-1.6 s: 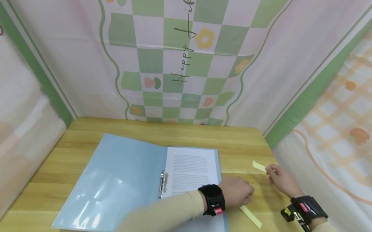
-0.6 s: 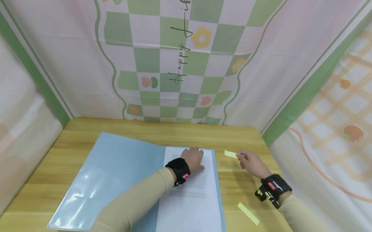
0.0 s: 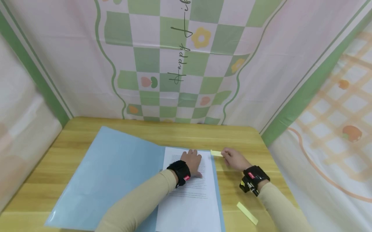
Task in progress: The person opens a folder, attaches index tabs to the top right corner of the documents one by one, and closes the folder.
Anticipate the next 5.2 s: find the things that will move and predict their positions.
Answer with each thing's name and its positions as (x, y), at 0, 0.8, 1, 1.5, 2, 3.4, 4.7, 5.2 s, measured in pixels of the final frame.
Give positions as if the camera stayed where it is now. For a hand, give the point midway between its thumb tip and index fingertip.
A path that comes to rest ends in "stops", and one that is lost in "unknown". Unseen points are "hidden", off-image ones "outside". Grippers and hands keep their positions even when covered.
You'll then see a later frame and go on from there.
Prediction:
yellow index tab: (218, 153) (213, 156) (213, 156) (213, 156) (213, 156) (212, 156) (211, 155) (209, 156)
right hand: (230, 156) (224, 158) (224, 158) (224, 158) (224, 158) (225, 158) (222, 153) (218, 157)

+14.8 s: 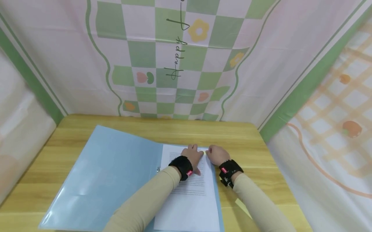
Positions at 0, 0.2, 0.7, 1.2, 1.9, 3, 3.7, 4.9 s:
left hand: (208, 165) (208, 164) (208, 164) (206, 166) (207, 167) (206, 167) (206, 173) (202, 207)
right hand: (215, 154) (216, 153) (216, 156) (215, 153) (215, 155) (216, 152) (216, 155) (224, 195)

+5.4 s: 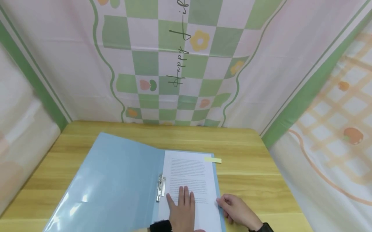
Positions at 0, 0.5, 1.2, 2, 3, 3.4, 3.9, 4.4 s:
left hand: (205, 212) (204, 212) (205, 213) (211, 222) (215, 227) (214, 228) (202, 224) (188, 220)
right hand: (226, 206) (225, 207) (223, 210) (221, 205) (219, 201) (222, 202) (221, 199) (219, 198)

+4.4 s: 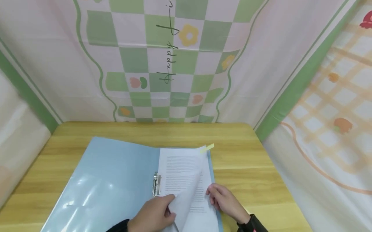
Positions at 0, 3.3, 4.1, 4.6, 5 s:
yellow index tab: (207, 149) (119, 153) stops
white printed page: (183, 184) (136, 189) stops
right hand: (214, 192) (147, 182) (147, 182) stops

